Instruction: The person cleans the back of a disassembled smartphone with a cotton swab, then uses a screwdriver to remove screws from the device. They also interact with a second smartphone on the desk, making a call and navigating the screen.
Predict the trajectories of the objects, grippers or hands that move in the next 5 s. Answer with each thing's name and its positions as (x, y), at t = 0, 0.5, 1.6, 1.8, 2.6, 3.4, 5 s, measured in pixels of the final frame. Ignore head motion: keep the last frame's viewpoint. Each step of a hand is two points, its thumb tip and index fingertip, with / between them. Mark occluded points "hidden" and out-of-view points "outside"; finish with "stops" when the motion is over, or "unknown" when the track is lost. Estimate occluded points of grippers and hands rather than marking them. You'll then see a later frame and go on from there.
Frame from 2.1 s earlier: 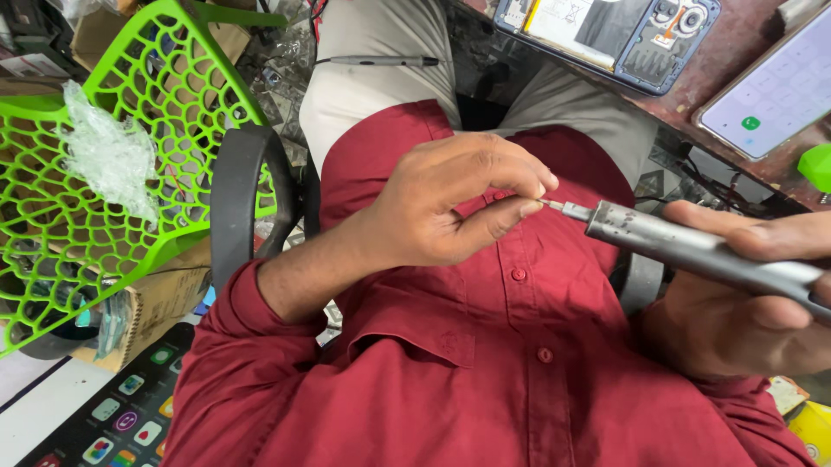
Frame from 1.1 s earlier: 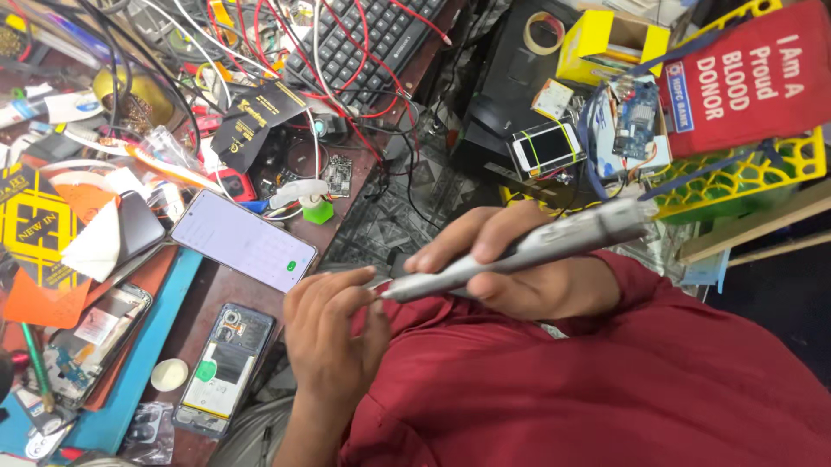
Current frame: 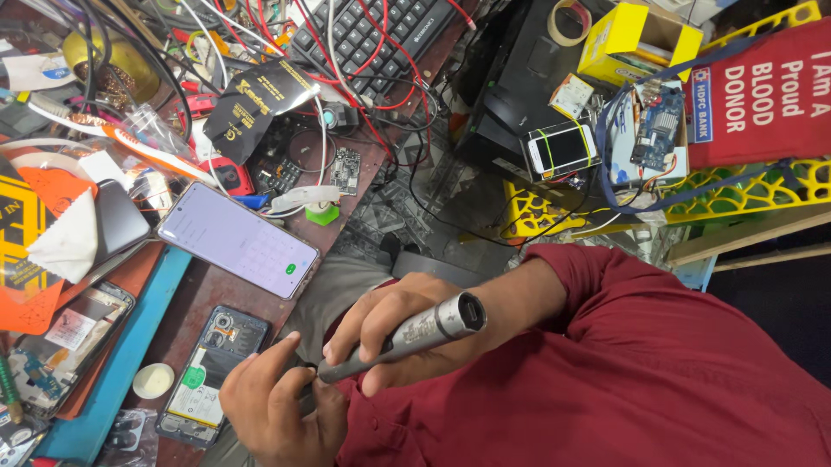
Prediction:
grey pen-style electric screwdriver: (403, 339) (312, 334) (134, 403) (132, 409) (145, 393) (139, 407) (274, 397)
left hand: (322, 373)/(306, 369) (290, 435)/(265, 459) (236, 411)/(211, 407) (235, 412)/(211, 408) (234, 415)/(210, 409) (255, 403)/(217, 411) (296, 397)/(298, 369)
right hand: (382, 394)/(376, 351) (325, 360)/(296, 333) (128, 428)/(128, 388) (126, 433)/(127, 392) (161, 414)/(141, 391) (140, 432)/(148, 403) (309, 390)/(266, 386)

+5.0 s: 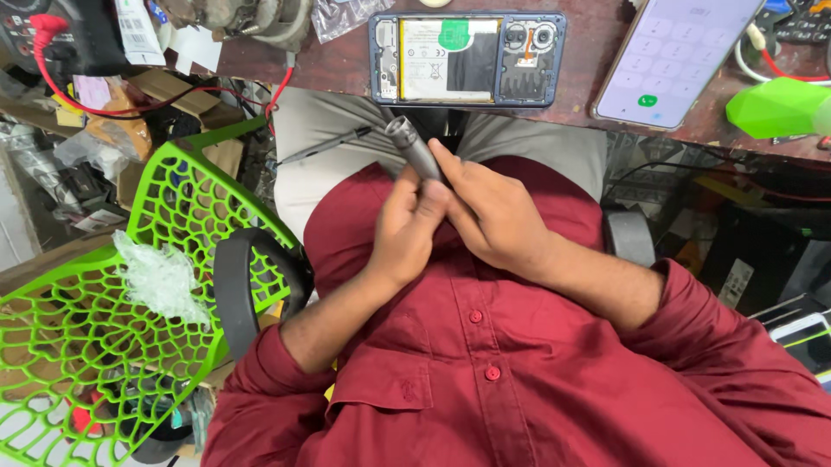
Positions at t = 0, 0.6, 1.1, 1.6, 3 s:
grey pen-style electric screwdriver: (418, 153) (426, 66) hidden hidden hidden
left hand: (431, 182)/(447, 160) (436, 97)/(410, 34) unknown
right hand: (443, 193)/(435, 143) (441, 218)/(434, 181) (451, 202)/(444, 176) (455, 197)/(448, 170) (459, 143)/(452, 105)

